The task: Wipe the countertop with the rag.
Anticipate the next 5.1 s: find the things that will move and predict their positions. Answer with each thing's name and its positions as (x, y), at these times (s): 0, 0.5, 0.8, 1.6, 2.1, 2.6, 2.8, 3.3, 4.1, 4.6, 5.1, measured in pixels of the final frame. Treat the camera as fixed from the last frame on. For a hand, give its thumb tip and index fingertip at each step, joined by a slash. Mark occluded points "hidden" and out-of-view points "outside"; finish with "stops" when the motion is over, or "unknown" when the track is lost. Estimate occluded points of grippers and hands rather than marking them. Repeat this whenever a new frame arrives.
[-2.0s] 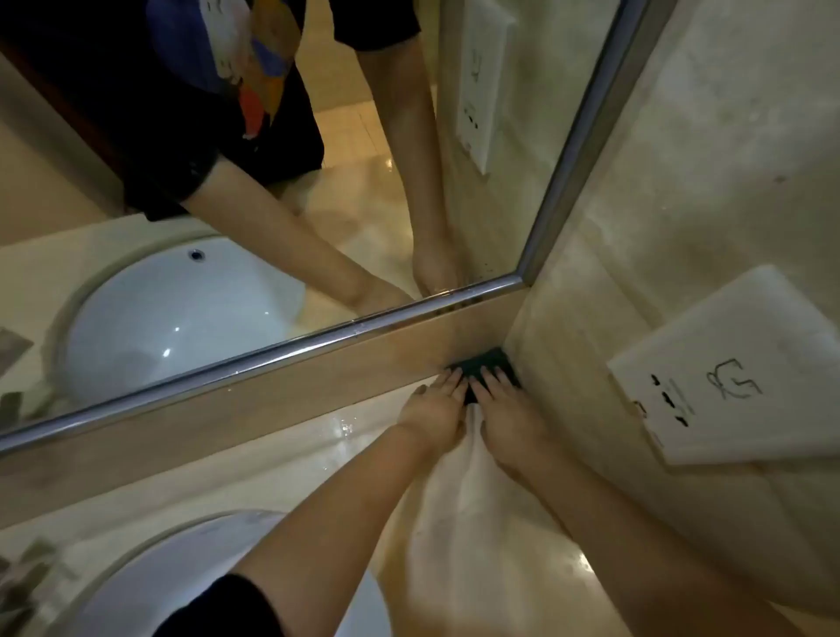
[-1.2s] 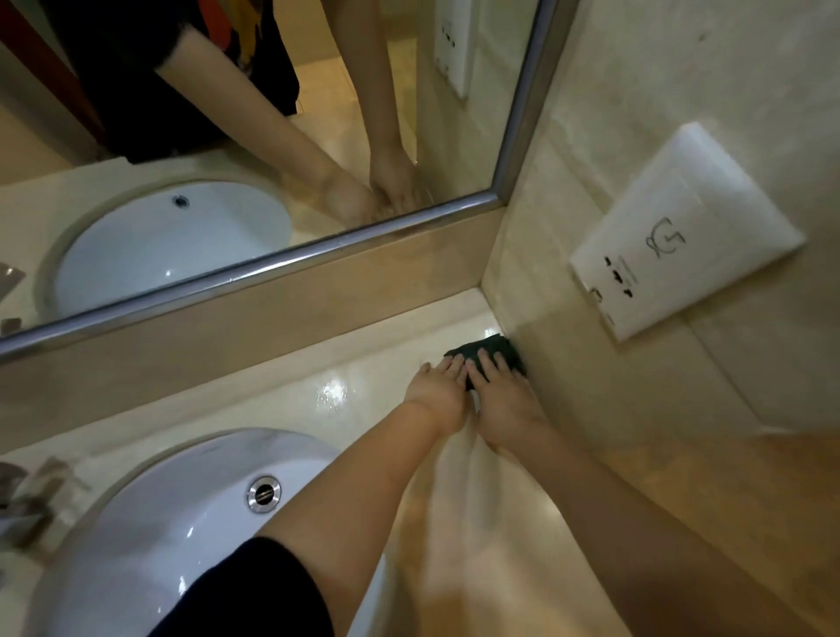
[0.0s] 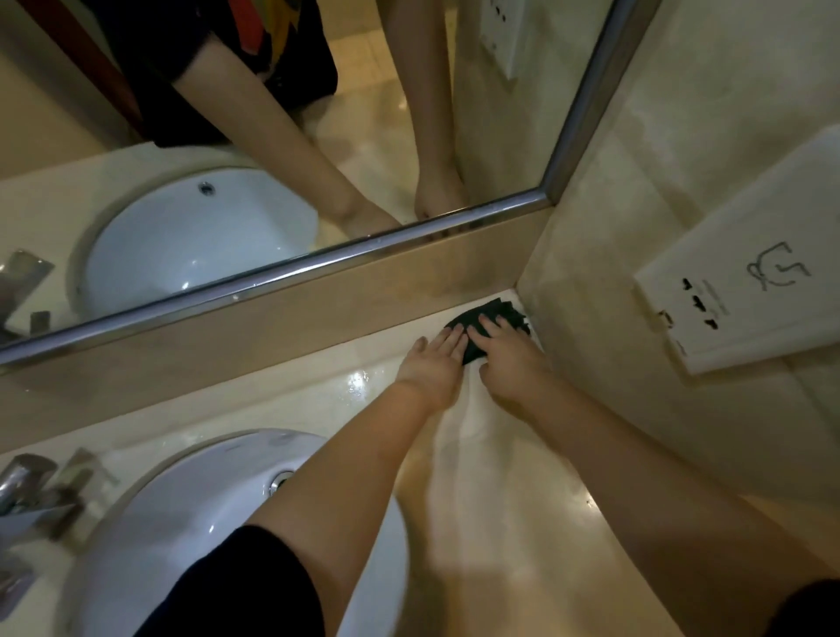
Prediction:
dark green rag: (486, 324) (395, 340) (329, 369) (425, 395) (443, 490) (453, 543) (458, 501) (467, 376) (409, 405) (381, 413) (331, 360)
left hand: (451, 369)/(462, 326) (360, 379)/(373, 338) (288, 419)/(302, 368) (377, 445)/(403, 396) (387, 540)/(418, 488) (398, 587)/(427, 532) (410, 545)/(434, 493) (427, 411)/(445, 371) (364, 462)/(386, 409) (338, 464)/(356, 415) (284, 405)/(308, 358)
right hand: (485, 361)/(471, 317) (404, 384)/(383, 337) (335, 421)/(309, 373) (444, 433)/(411, 394) (456, 530)/(424, 483) (464, 587)/(432, 530) (470, 547)/(440, 490) (478, 417)/(450, 372) (422, 457)/(393, 404) (389, 459)/(367, 413) (338, 396)/(318, 357)

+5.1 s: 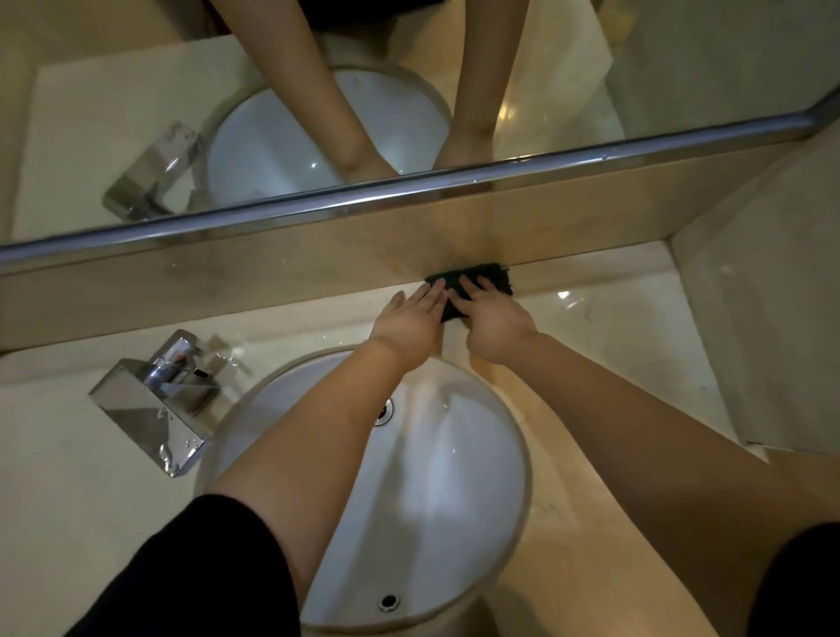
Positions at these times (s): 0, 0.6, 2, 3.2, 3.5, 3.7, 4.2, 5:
dark green rag: (467, 288) (456, 342) (396, 334) (385, 340) (420, 332) (440, 309) (476, 316) (574, 485)
left hand: (417, 324)/(443, 282) (405, 384)/(431, 339) (346, 378)/(372, 330) (346, 384)/(360, 334) (379, 367)/(395, 320) (402, 343)/(417, 298) (435, 352)/(455, 310) (514, 512)/(554, 471)
right hand: (470, 325)/(451, 283) (460, 395)/(440, 340) (409, 383)/(380, 330) (398, 395)/(376, 339) (433, 379)/(409, 324) (452, 352)/(428, 302) (493, 350)/(461, 312) (592, 534)/(558, 469)

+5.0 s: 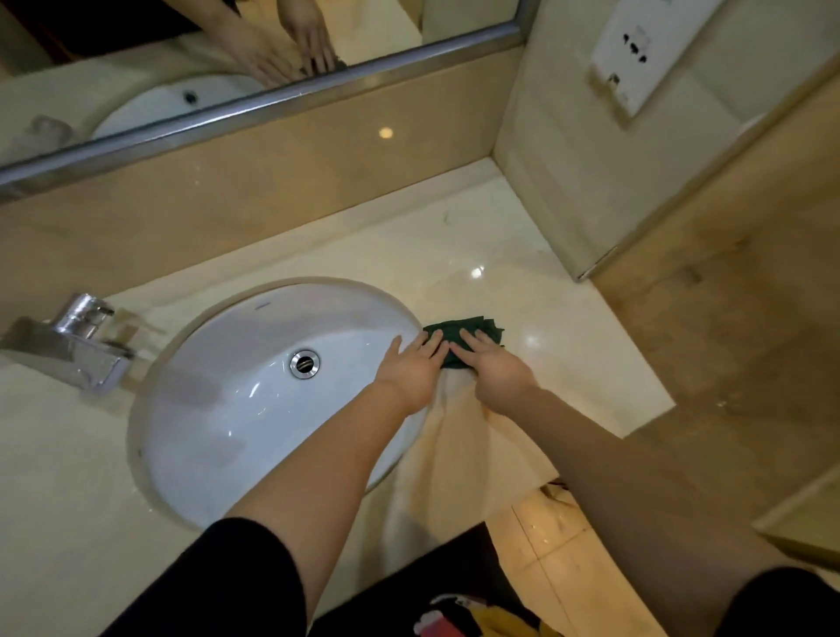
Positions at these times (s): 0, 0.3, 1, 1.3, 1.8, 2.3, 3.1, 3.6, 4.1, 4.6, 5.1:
dark green rag: (462, 339) (476, 393) (495, 353) (503, 275) (490, 184) (533, 242) (592, 294) (639, 364) (627, 418) (581, 442) (580, 407)
left hand: (420, 372)/(444, 334) (433, 423)/(457, 384) (466, 378)/(474, 345) (483, 300)/(484, 269) (482, 209)/(479, 178) (521, 262)/(523, 234) (574, 316)/(578, 288) (599, 384)/(625, 353) (588, 437)/(614, 404) (540, 469)/(564, 430) (544, 430)/(562, 391)
right hand: (486, 373)/(450, 335) (493, 431)/(465, 385) (493, 377)/(481, 348) (500, 295)/(488, 275) (487, 203)/(486, 181) (527, 264)/(527, 239) (583, 315)/(584, 298) (623, 386)/(629, 359) (599, 438)/(615, 411) (558, 463)/(574, 430) (562, 434)/(567, 396)

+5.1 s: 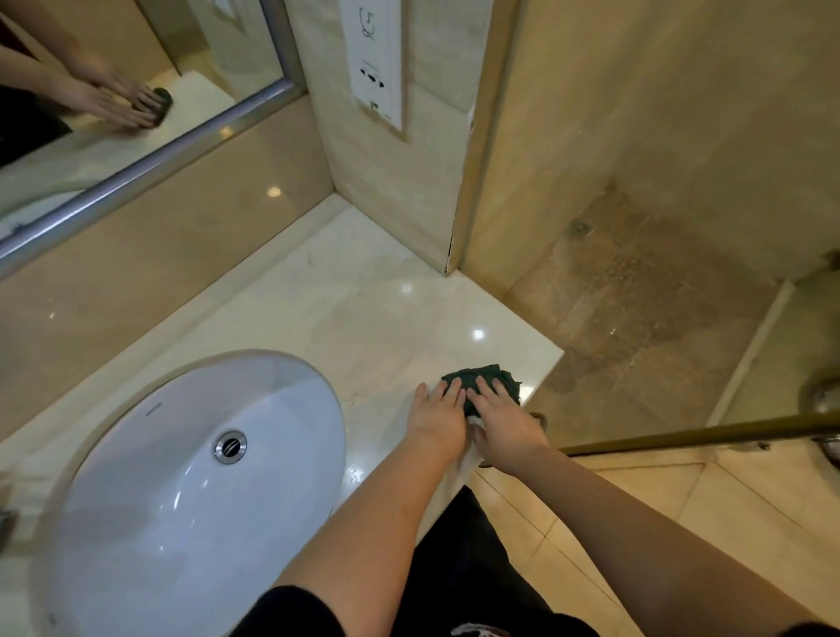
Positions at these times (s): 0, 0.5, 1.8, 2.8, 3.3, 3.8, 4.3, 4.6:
dark green rag: (480, 387) (473, 325) (492, 407) (403, 364) (345, 284) (337, 330) (364, 464) (369, 520)
left hand: (454, 421)/(461, 379) (444, 355)/(456, 322) (455, 441)/(473, 401) (382, 403)/(383, 366) (321, 322)/(325, 290) (311, 380)/(317, 339) (325, 524)/(330, 476) (354, 571)/(346, 516)
right hand: (473, 418)/(469, 381) (475, 356)/(462, 323) (490, 438)/(487, 396) (407, 401)/(394, 362) (362, 310)/(335, 286) (361, 360)/(326, 334) (391, 502)/(350, 464) (389, 566)/(352, 518)

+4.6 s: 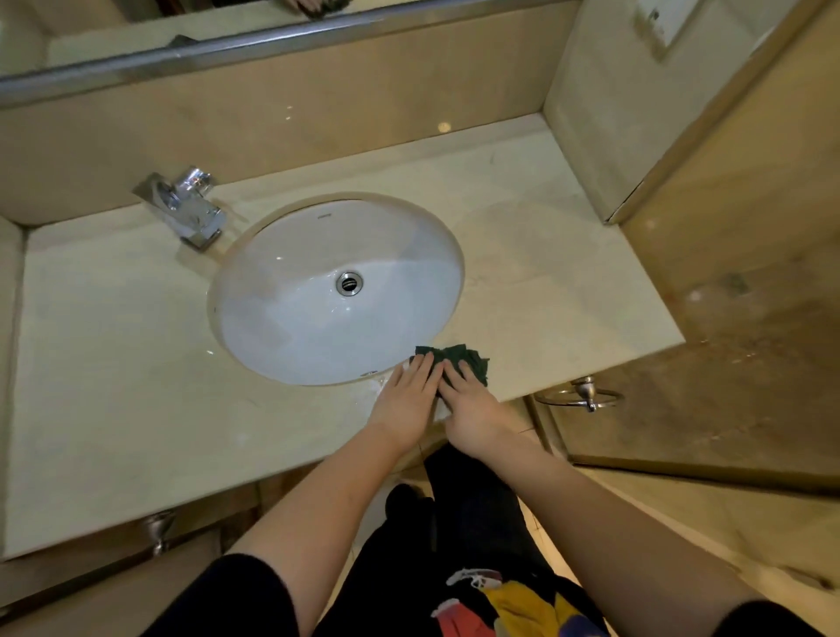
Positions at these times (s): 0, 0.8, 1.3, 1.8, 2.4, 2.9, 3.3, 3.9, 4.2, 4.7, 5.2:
dark green rag: (451, 366) (538, 343) (574, 353) (421, 405) (348, 422) (437, 357) (430, 350) (327, 408) (333, 440) (303, 393) (289, 449)
left hand: (425, 393)/(437, 353) (514, 374)/(526, 329) (544, 396)/(551, 346) (393, 455)/(397, 403) (313, 464)/(326, 410) (412, 395)/(412, 350) (410, 395)/(405, 351) (289, 454)/(304, 404) (305, 492)/(313, 438) (275, 437)/(281, 389) (273, 506)/(265, 451)
right hand: (448, 409)/(438, 360) (551, 373)/(525, 340) (584, 385)/(564, 345) (429, 449)/(406, 400) (356, 464)/(336, 415) (448, 389)/(427, 351) (440, 390)/(418, 349) (327, 454)/(314, 406) (332, 489)/(322, 437) (301, 436)/(292, 389) (301, 500)/(276, 451)

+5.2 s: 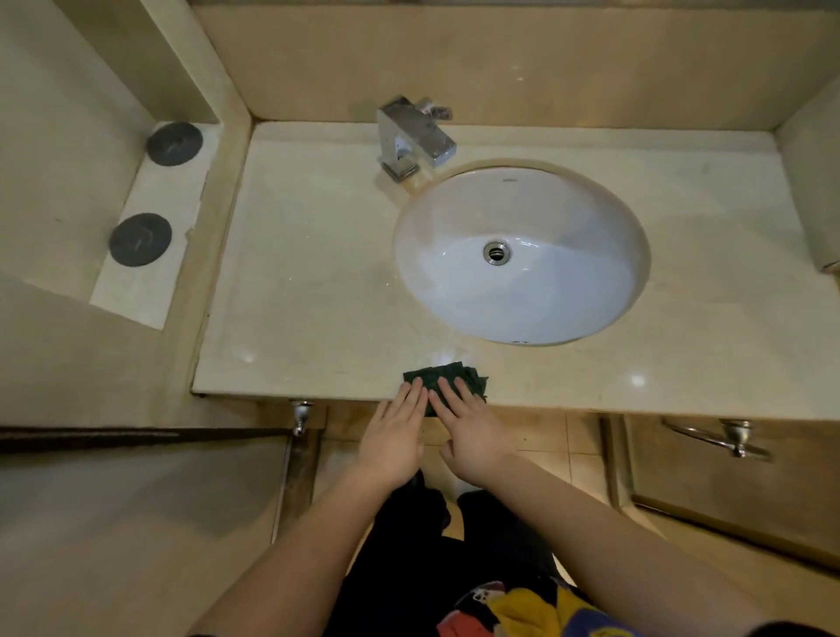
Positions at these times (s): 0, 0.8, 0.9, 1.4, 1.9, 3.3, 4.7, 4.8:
dark green rag: (445, 386) (422, 346) (416, 363) (403, 346) (376, 247) (356, 254) (315, 250) (333, 254)
left hand: (418, 431)/(423, 380) (389, 389)/(400, 340) (382, 406)/(395, 359) (374, 385)/(382, 338) (348, 278)/(357, 241) (322, 286)/(336, 242) (303, 300)/(299, 254) (320, 302)/(319, 257)
right hand: (445, 435)/(432, 383) (418, 395)/(410, 344) (414, 415)/(404, 363) (399, 393)/(392, 344) (367, 288)/(367, 244) (346, 291)/(343, 252) (330, 268)/(305, 255) (348, 269)/(324, 258)

